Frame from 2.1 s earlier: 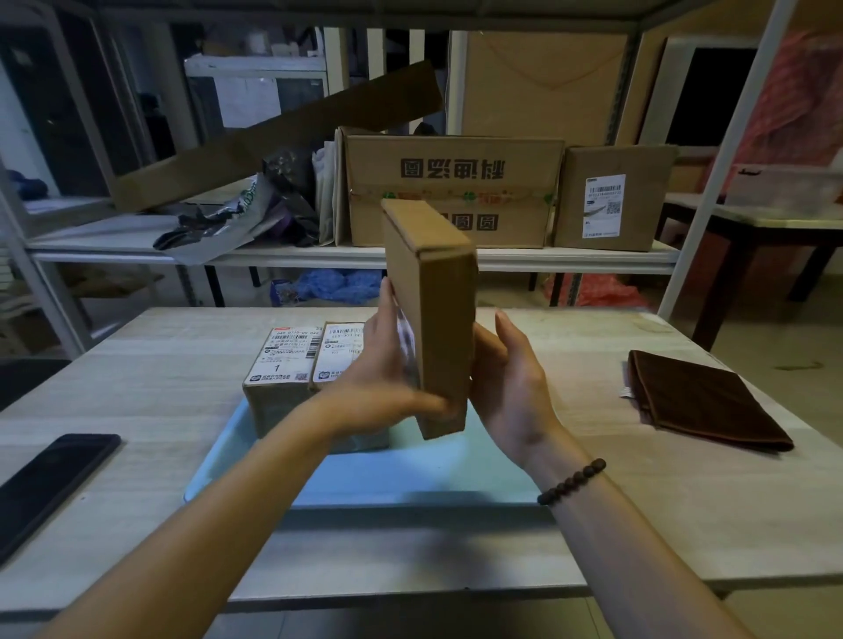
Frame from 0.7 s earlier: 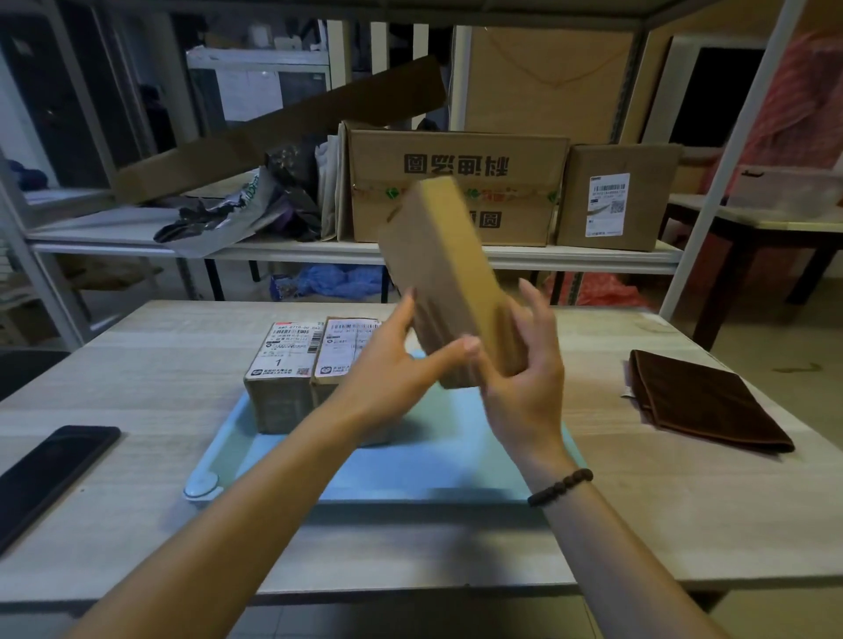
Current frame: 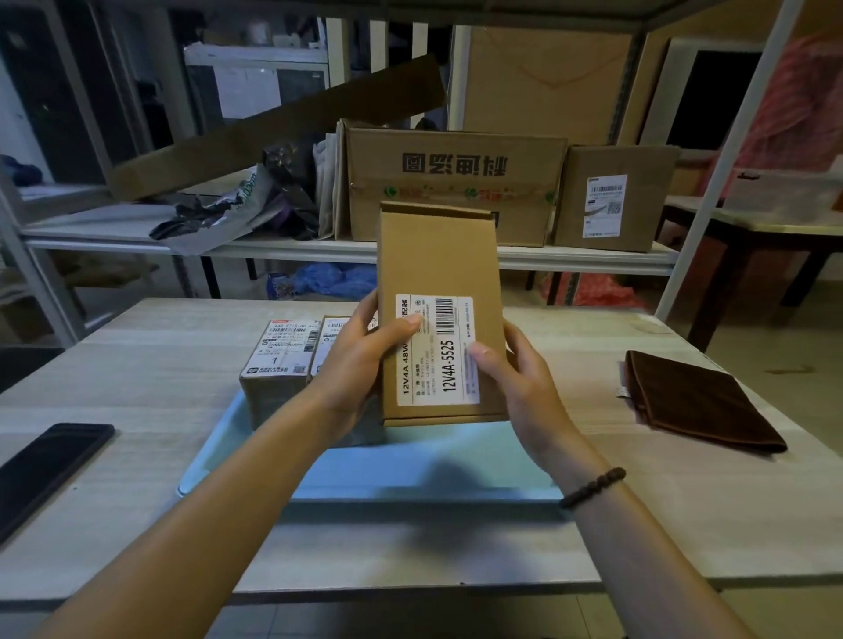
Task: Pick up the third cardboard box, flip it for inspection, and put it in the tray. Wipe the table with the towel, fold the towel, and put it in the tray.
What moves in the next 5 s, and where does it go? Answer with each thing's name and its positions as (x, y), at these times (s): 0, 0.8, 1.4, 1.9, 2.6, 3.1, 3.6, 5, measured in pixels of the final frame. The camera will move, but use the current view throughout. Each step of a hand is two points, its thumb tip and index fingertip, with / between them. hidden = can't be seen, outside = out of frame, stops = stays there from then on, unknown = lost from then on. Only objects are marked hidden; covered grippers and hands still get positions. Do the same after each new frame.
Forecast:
flat brown cardboard box with white label: (441, 314) (443, 408) (425, 406) stops
dark brown towel: (698, 401) (698, 401) (698, 401) (701, 399) (593, 385) (685, 395) (610, 388) (647, 444)
left hand: (416, 319)/(406, 292) (428, 378)/(438, 360) (538, 398)/(545, 368) (572, 419)/(567, 403) stops
right hand: (472, 346)/(473, 319) (464, 395)/(458, 411) (579, 379)/(578, 366) (636, 378)/(672, 370) (544, 381)/(539, 367) (664, 380)/(664, 378) (564, 390)/(558, 373) (598, 446)/(581, 426)

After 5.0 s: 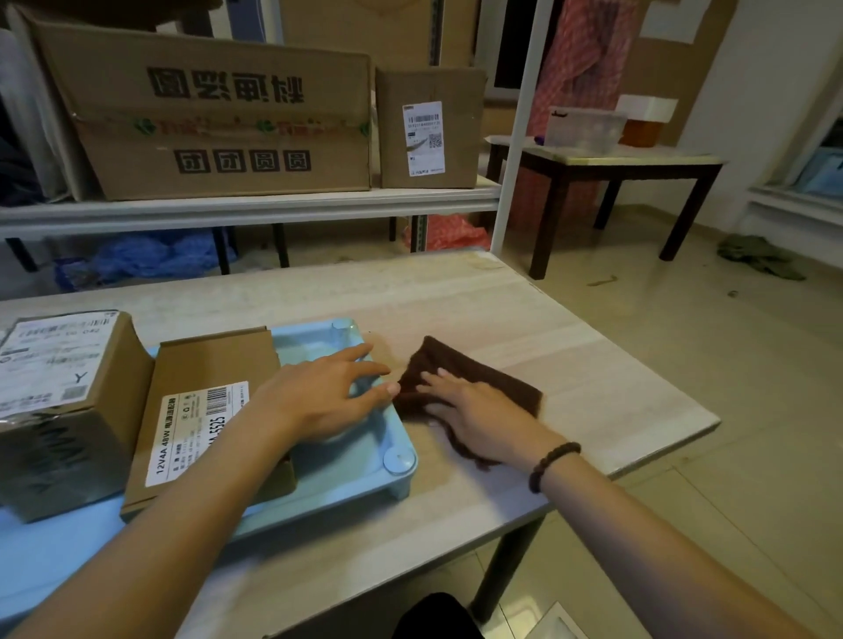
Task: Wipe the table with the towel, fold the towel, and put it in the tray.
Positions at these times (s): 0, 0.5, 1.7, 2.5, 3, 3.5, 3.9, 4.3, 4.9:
dark brown towel: (469, 395) (537, 396) (550, 375) (498, 329) (506, 320) (424, 332) (533, 327) (421, 347) (463, 365)
right hand: (433, 403)/(418, 384) (494, 397)/(491, 375) (525, 364)/(525, 353) (458, 323)/(462, 326) (500, 324)/(495, 313) (392, 343)/(388, 325) (514, 321)/(517, 325) (394, 356)/(383, 336) (428, 374)/(433, 371)

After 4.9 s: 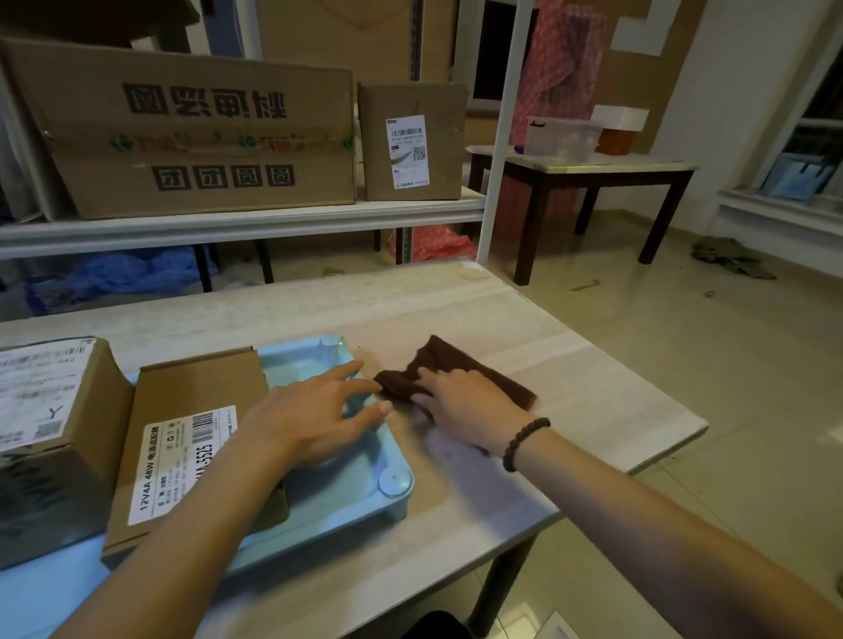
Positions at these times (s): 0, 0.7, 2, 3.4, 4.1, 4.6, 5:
dark brown towel: (456, 379) (431, 341) (477, 283) (458, 397) (525, 363) (469, 380) (452, 407)
left hand: (394, 399)/(385, 378) (452, 316)/(430, 317) (441, 249)/(446, 225) (414, 385)/(402, 356) (414, 377)/(394, 334) stops
right hand: (420, 389)/(425, 386) (451, 297)/(441, 298) (546, 156)/(539, 163) (419, 367)/(433, 341) (496, 339)/(501, 340) (441, 358)/(435, 348) (410, 389)/(402, 378)

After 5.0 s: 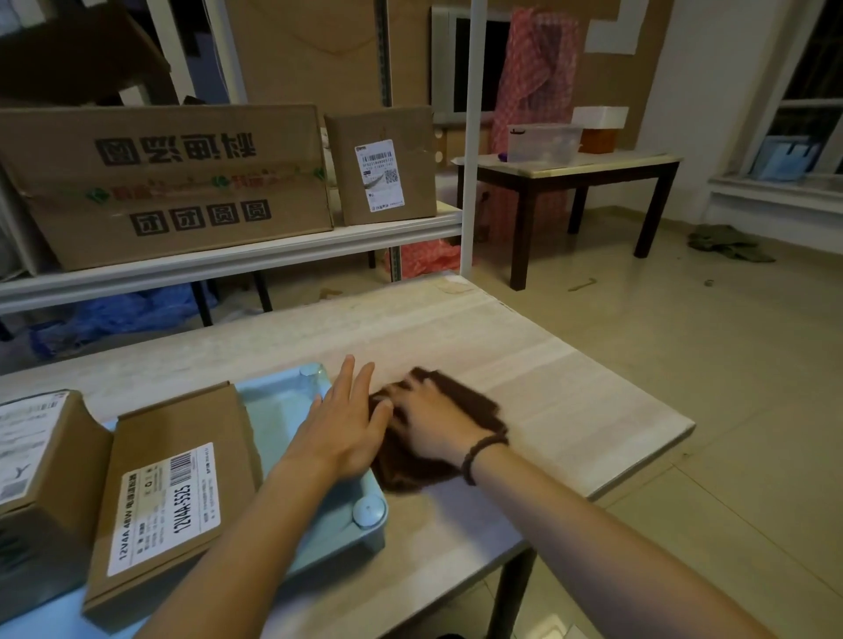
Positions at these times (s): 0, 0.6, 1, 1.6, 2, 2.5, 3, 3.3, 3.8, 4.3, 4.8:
dark brown towel: (435, 427) (443, 458) (597, 413) (551, 423) (438, 458) (430, 410) (459, 374) (441, 377) (424, 400) (435, 376) (449, 394)
right hand: (390, 413)/(383, 401) (387, 443)/(375, 433) (563, 385)/(563, 385) (517, 402)/(510, 393) (374, 448)/(359, 434) (385, 399)/(376, 389) (428, 357)/(430, 355) (416, 364)/(414, 359) (373, 360)/(376, 379) (448, 326)/(452, 324) (397, 312)/(408, 316)

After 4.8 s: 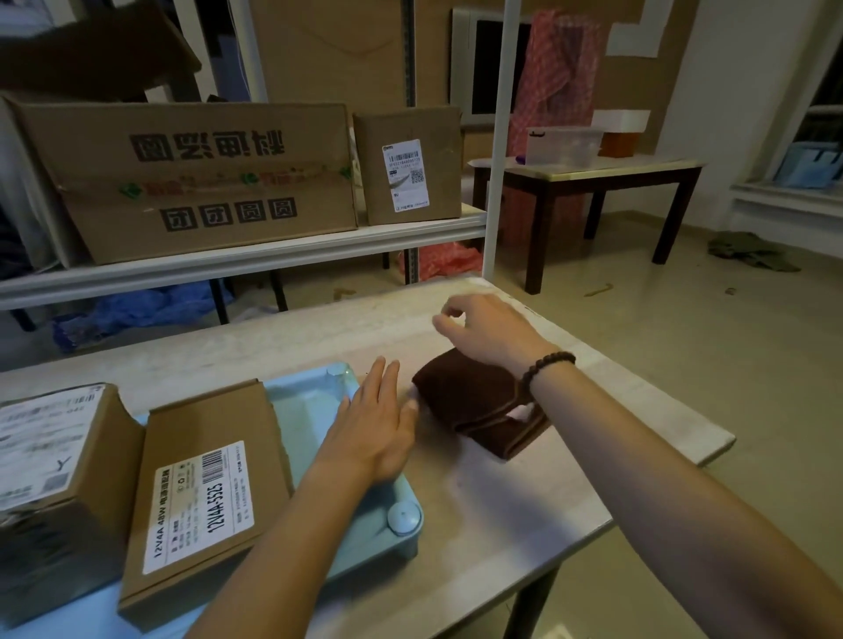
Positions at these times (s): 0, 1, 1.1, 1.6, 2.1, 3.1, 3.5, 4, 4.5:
dark brown towel: (479, 399) (476, 409) (469, 418) (479, 424) (478, 423) (504, 420) (495, 420) (491, 421) (396, 371)
left hand: (413, 395)/(394, 356) (413, 398)/(397, 358) (414, 400)/(399, 359) (468, 477)/(476, 415) (472, 426)/(474, 412) (489, 353)/(492, 345) (477, 404)/(475, 395) (461, 388)/(433, 360) (358, 288)/(337, 268)
right hand: (429, 313)/(438, 318) (415, 418)/(409, 403) (404, 431)/(397, 404) (514, 370)/(504, 362) (521, 373)/(504, 379) (520, 328)/(502, 355) (514, 403)/(528, 364) (484, 399)/(476, 393) (423, 333)/(411, 354)

